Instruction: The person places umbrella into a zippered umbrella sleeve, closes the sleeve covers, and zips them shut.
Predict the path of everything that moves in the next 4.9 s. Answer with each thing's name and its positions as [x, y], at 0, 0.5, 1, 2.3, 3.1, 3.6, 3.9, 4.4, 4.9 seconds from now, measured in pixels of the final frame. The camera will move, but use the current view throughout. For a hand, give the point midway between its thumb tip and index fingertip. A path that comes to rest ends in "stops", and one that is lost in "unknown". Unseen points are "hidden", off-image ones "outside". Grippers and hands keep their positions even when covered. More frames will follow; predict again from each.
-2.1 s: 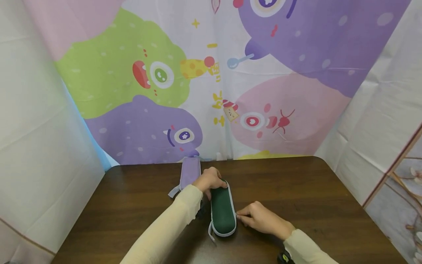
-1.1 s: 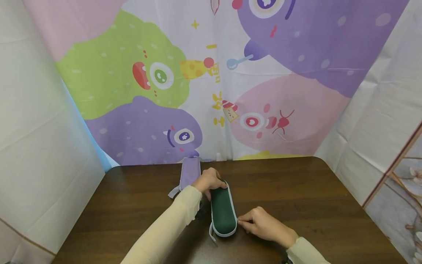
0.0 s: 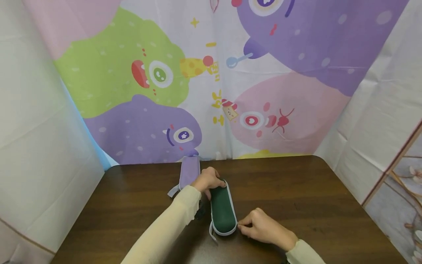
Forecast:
dark green zippered umbrella case: [223, 208] [222, 208] [223, 208] [218, 227] [205, 222] stops
left hand: [220, 179] [220, 179] [220, 180] [219, 222] [214, 217] stops
right hand: [233, 222] [231, 227] [233, 232] [243, 217] [229, 205] stops

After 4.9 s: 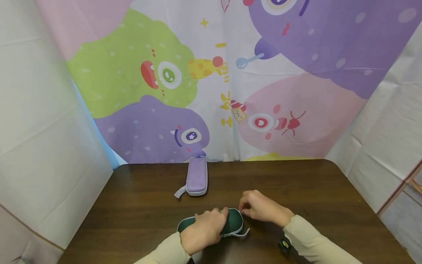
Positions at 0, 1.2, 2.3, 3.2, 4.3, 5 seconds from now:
right hand: [237, 207] [238, 209] [243, 217] [243, 222] [242, 228] [237, 232]

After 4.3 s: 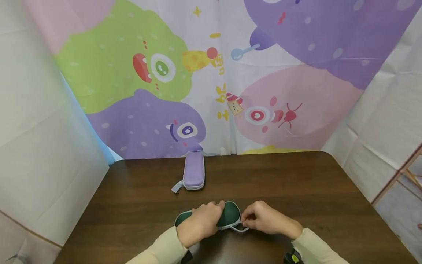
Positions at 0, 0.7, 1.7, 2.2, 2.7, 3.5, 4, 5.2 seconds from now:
dark green zippered umbrella case: [208, 218] [207, 218] [208, 216] [208, 215] [206, 217] [212, 217] [220, 216] [195, 217]
left hand: [219, 211] [219, 211] [214, 211] [194, 214] [184, 216] [190, 211] [197, 209] [178, 201]
right hand: [239, 220] [234, 224] [232, 221] [236, 207] [225, 199] [226, 203] [232, 203] [208, 214]

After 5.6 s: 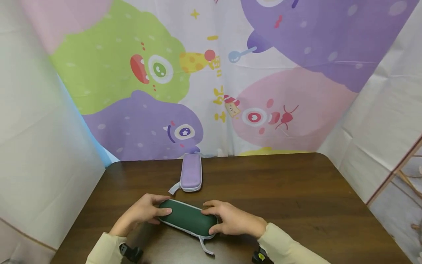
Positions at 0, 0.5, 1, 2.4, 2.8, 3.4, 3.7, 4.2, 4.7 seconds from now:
dark green zippered umbrella case: [187, 219] [184, 219] [175, 217] [159, 204] [157, 198] [157, 193] [157, 191] [159, 184] [162, 179]
left hand: [172, 201] [167, 199] [160, 196] [153, 183] [155, 179] [154, 177] [156, 175] [160, 174] [161, 170]
right hand: [203, 216] [198, 221] [184, 223] [161, 213] [158, 210] [158, 206] [157, 204] [159, 197] [162, 193]

